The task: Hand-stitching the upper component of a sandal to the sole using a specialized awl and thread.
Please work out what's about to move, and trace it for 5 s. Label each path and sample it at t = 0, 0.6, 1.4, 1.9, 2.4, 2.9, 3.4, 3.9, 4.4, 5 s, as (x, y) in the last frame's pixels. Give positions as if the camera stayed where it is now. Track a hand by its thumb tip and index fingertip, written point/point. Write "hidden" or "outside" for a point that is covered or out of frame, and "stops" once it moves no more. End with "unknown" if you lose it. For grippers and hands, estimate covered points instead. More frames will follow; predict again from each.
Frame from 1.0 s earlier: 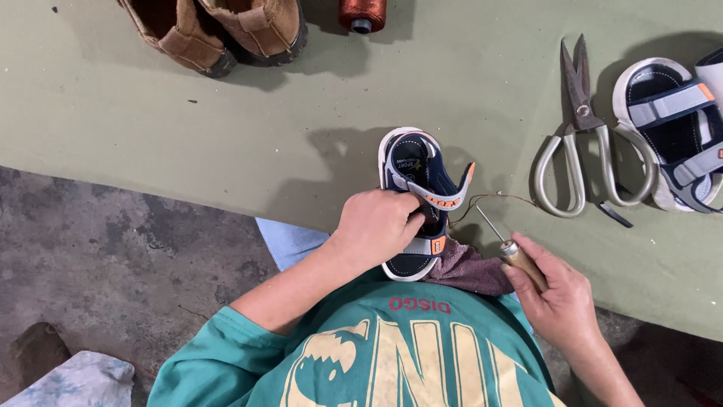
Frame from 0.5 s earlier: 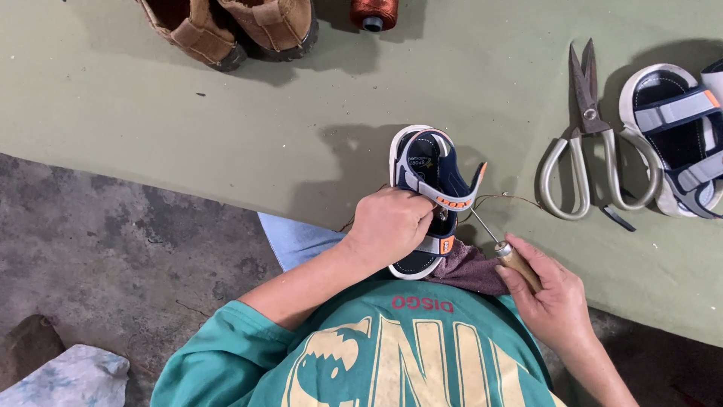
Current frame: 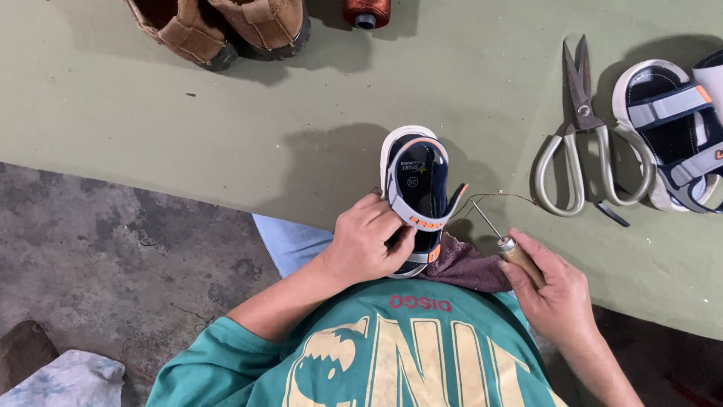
navy and grey child's sandal: (416, 201) (411, 196) (411, 196) (425, 196) (431, 196) (433, 199) (442, 203) (449, 206) (448, 206) (433, 205)
wooden-handled awl: (509, 248) (516, 211) (529, 198) stops
length of brown thread: (483, 194) (372, 192) (403, 207) (417, 213) (428, 212) (434, 222) (431, 204) (415, 193) (351, 185) (474, 230)
left hand: (411, 222)/(397, 231) (376, 233)/(368, 246) (409, 341)/(422, 337) (381, 198)/(375, 203) (392, 188)/(391, 201) (392, 202)/(415, 158) (402, 190)/(397, 199) (370, 175)/(374, 183) (263, 153)/(265, 155) (394, 197)/(399, 182)
right hand: (507, 268)/(515, 233) (512, 230)/(527, 198) (432, 296)/(421, 285) (465, 261)/(471, 259) (473, 247)/(452, 261) (480, 249)/(467, 262) (475, 239)/(467, 229) (485, 215)/(494, 206) (485, 218)/(497, 212) (534, 271)/(538, 239)

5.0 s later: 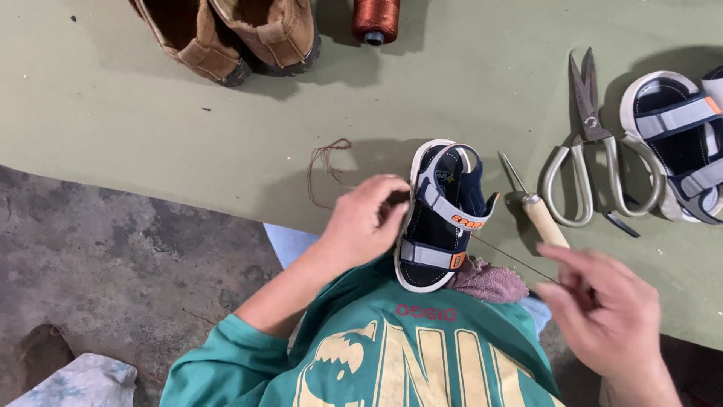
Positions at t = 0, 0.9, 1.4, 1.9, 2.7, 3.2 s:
length of brown thread: (480, 240) (449, 232) (398, 215) (401, 221) (375, 174) (358, 158)
left hand: (400, 207)/(405, 192) (397, 201)/(397, 213) (368, 171)/(368, 190) (358, 176)/(360, 194) (397, 202)/(393, 202) (430, 206)/(429, 199)
right hand: (541, 283)/(544, 251) (502, 297)/(487, 304) (506, 278)/(500, 292) (517, 273)/(511, 290) (565, 267)/(552, 267) (557, 291)/(555, 268)

